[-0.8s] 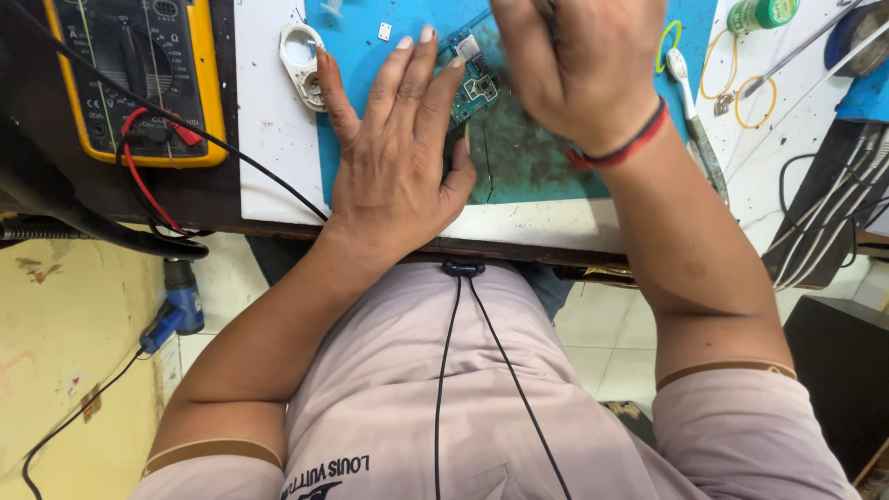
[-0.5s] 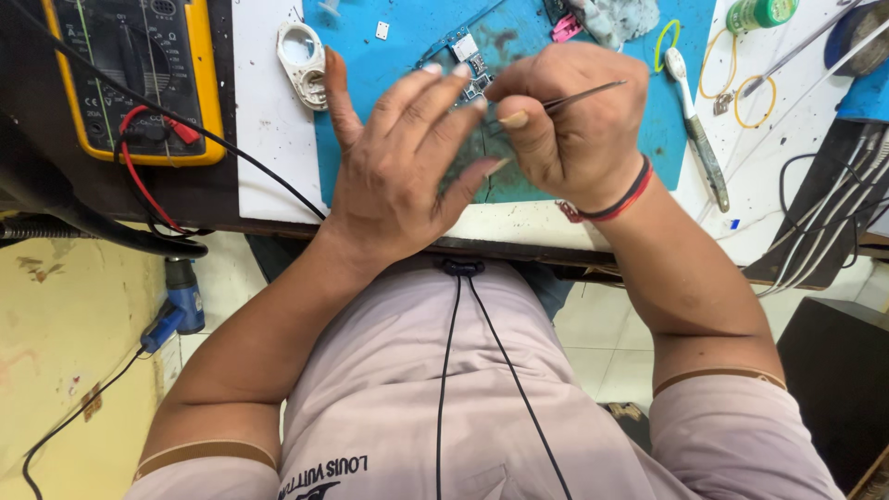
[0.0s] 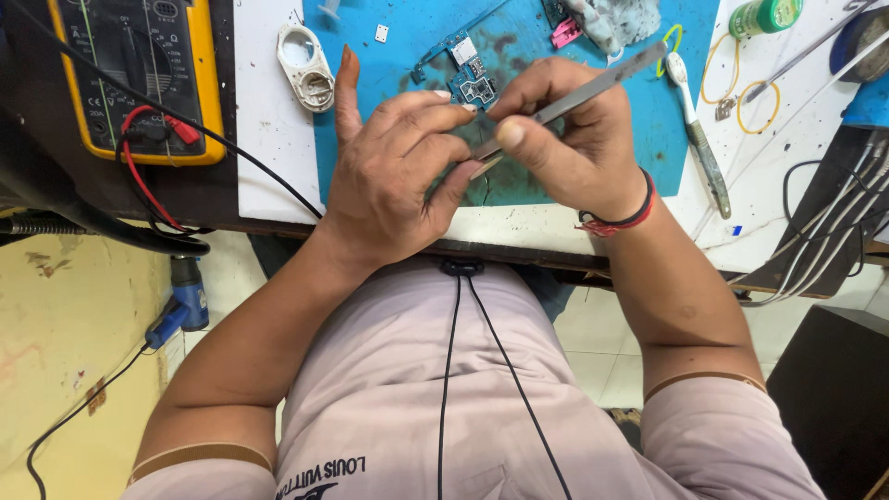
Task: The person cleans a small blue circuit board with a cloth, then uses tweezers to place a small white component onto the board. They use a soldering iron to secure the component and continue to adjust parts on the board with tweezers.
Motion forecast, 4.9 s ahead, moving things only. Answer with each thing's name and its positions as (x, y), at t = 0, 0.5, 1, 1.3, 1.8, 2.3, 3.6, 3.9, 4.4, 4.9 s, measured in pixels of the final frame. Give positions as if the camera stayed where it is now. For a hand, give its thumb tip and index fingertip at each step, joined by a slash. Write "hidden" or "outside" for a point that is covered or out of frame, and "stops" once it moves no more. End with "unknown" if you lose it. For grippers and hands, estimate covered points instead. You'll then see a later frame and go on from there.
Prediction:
metal tweezers: (567, 101) (542, 110) (599, 66) (568, 88) (607, 65) (580, 80) (596, 61) (595, 70) (565, 131) (547, 141)
left hand: (484, 164)/(461, 165) (472, 154)/(454, 156) (479, 163)/(464, 152) (468, 156)/(458, 149) (475, 149)/(447, 147) (461, 147)/(455, 140) (465, 146)/(436, 70) (459, 140)/(431, 65) stops
right hand: (509, 127)/(505, 117) (495, 136)/(508, 104) (533, 75)/(552, 66) (500, 110)/(516, 92) (537, 70)/(550, 71) (509, 97)/(522, 89) (522, 65)/(554, 40) (529, 53)/(565, 38) (515, 120)/(532, 94) (508, 124)/(525, 102)

